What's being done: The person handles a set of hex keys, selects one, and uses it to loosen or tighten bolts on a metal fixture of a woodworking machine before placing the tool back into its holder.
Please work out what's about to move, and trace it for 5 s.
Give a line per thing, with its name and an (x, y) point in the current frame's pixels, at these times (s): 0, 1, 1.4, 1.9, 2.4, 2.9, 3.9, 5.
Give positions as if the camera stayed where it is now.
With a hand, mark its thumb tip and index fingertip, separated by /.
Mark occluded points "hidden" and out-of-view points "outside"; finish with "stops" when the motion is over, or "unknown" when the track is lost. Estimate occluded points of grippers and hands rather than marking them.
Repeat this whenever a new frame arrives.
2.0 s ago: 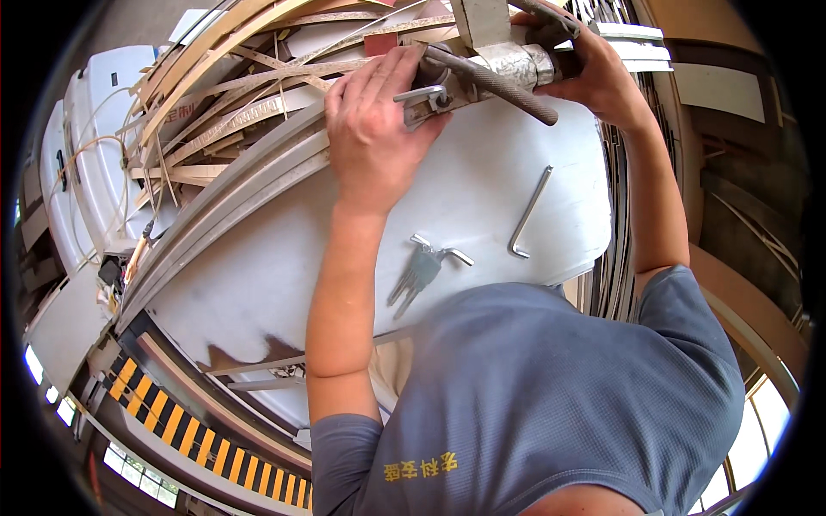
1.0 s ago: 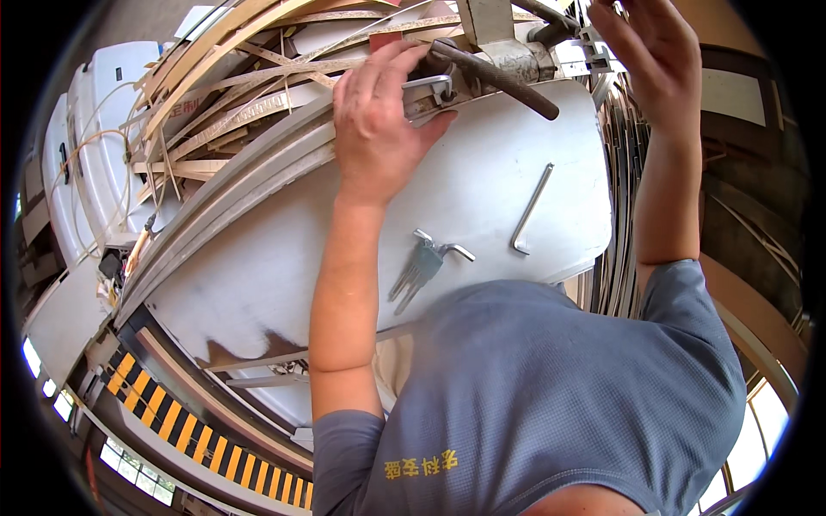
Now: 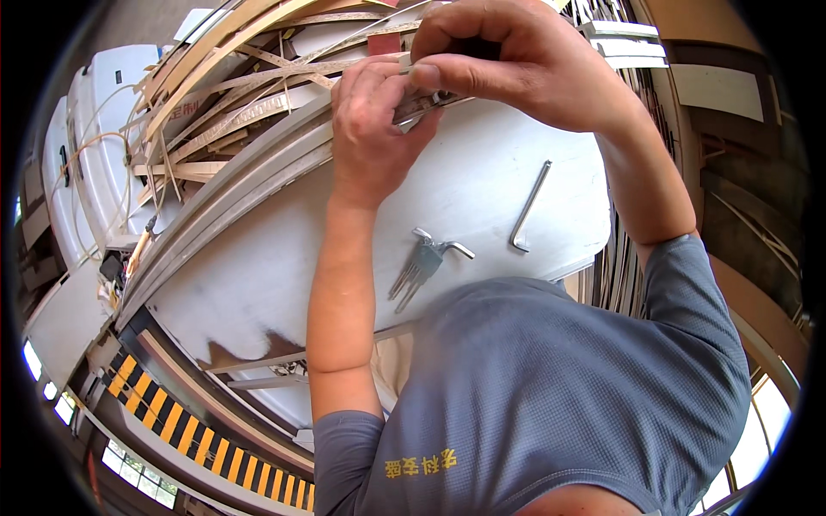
small silver hex key: (413, 70) hidden hidden (434, 57) (439, 47) (459, 84) (419, 92) (421, 89)
left hand: (436, 109)/(420, 88) (438, 109)/(424, 92) (447, 98)/(427, 73) (448, 100)/(425, 89) (447, 101)/(426, 89) (485, 92)/(453, 60) (421, 95)/(407, 92) (419, 96)/(407, 93)
right hand: (423, 80)/(444, 72) (444, 56)/(423, 21) (442, 78)/(441, 45) (446, 74)/(426, 55) (456, 37)/(406, 17) (463, 39)/(441, 61) (579, 98)/(569, 81) (568, 114)/(559, 98)

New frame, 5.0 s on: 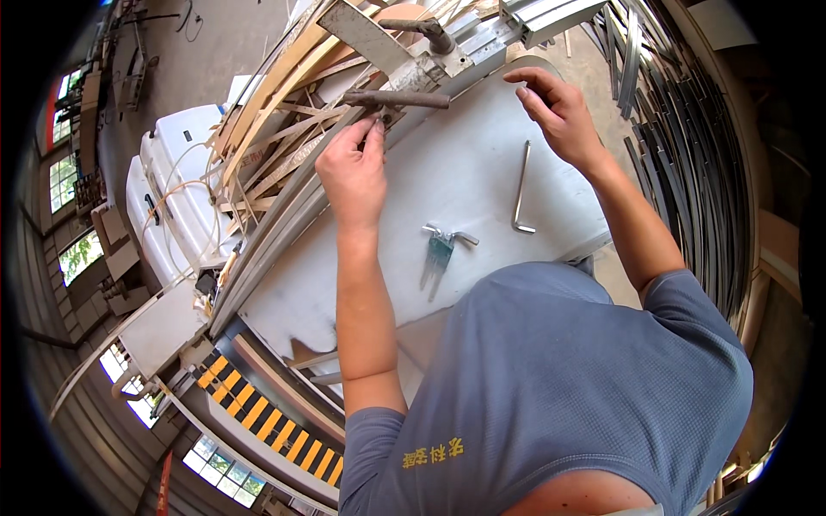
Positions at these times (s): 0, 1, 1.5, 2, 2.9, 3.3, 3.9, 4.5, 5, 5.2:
small silver hex key: (379, 119) (379, 121) (381, 119) (426, 172) (435, 217) stops
left hand: (380, 124)/(376, 123) (382, 124)/(378, 121) (384, 125)/(379, 118) (423, 179)/(427, 166) (416, 124)/(370, 84) (414, 121)/(368, 81) (414, 123)/(369, 85) stops
right hand: (520, 91)/(509, 81) (496, 74)/(486, 58) (477, 49)/(464, 30) (476, 68)/(439, 15) (485, 73)/(441, 28) (483, 78)/(449, 34) (485, 79)/(460, 42) (481, 79)/(438, 29) (488, 77)/(447, 28) (479, 75)/(446, 27)

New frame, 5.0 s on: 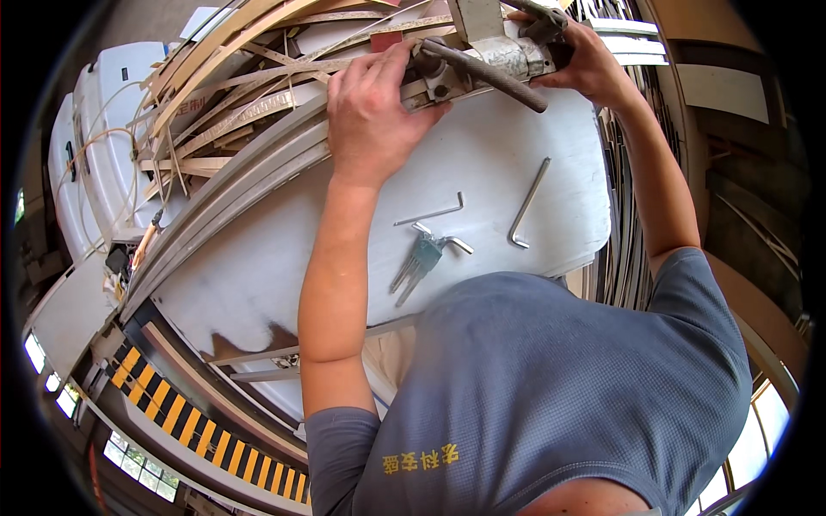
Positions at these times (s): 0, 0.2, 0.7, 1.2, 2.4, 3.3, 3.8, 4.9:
large silver hex key: (529, 203) (529, 203) (529, 203) (529, 203) (547, 315) (493, 420) (520, 364) (544, 377)
hex key set in green holder: (426, 253) (426, 253) (426, 253) (426, 253) (431, 323) (416, 318) (425, 336) (425, 316)
dark metal locking lever: (536, 10) (536, 10) (548, 3) (558, 19) hidden (564, 20) stops
left hand: (442, 106)/(415, 47) (440, 105)/(411, 47) (445, 101)/(416, 42) (441, 100)/(404, 44) (462, 325)/(437, 289) (441, 328)/(434, 306) (436, 324)/(436, 319) (449, 322)/(434, 312)
right hand: (534, 83)/(516, 19) (533, 79)/(515, 17) outside (569, 39)/(564, 10) (533, 289)/(513, 262) (512, 395)/(508, 373) (516, 343)/(495, 336) (517, 361)/(525, 343)

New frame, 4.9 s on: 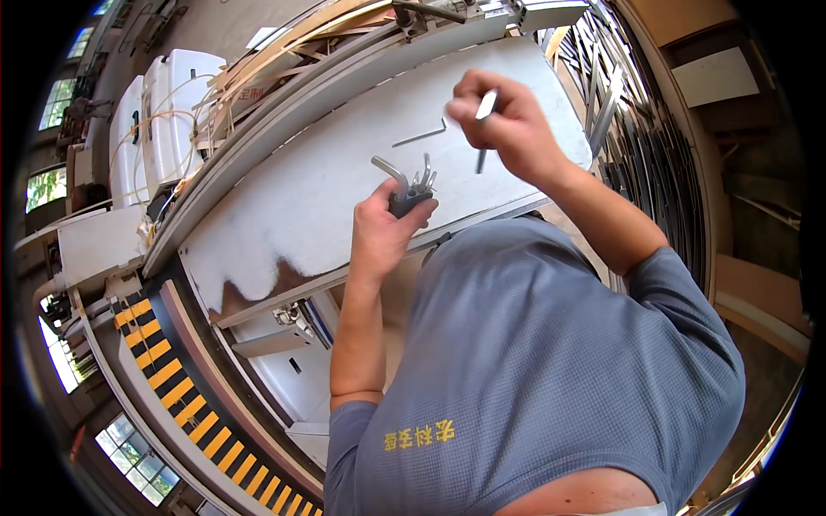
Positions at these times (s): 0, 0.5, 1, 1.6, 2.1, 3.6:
large silver hex key: (484, 132) (452, 156) (408, 177) (489, 144) (534, 129) outside
hex key set in green holder: (409, 197) (433, 207) (394, 195) (386, 195) (525, 145) outside
left hand: (431, 202)/(418, 196) (455, 215)/(442, 208) (413, 194)/(411, 195) (401, 199)/(396, 184) (546, 154)/(534, 146) unknown
right hand: (448, 109)/(467, 123) (439, 99)/(458, 117) (424, 212)/(373, 169) (410, 215)/(376, 172) (571, 208)/(566, 182) outside

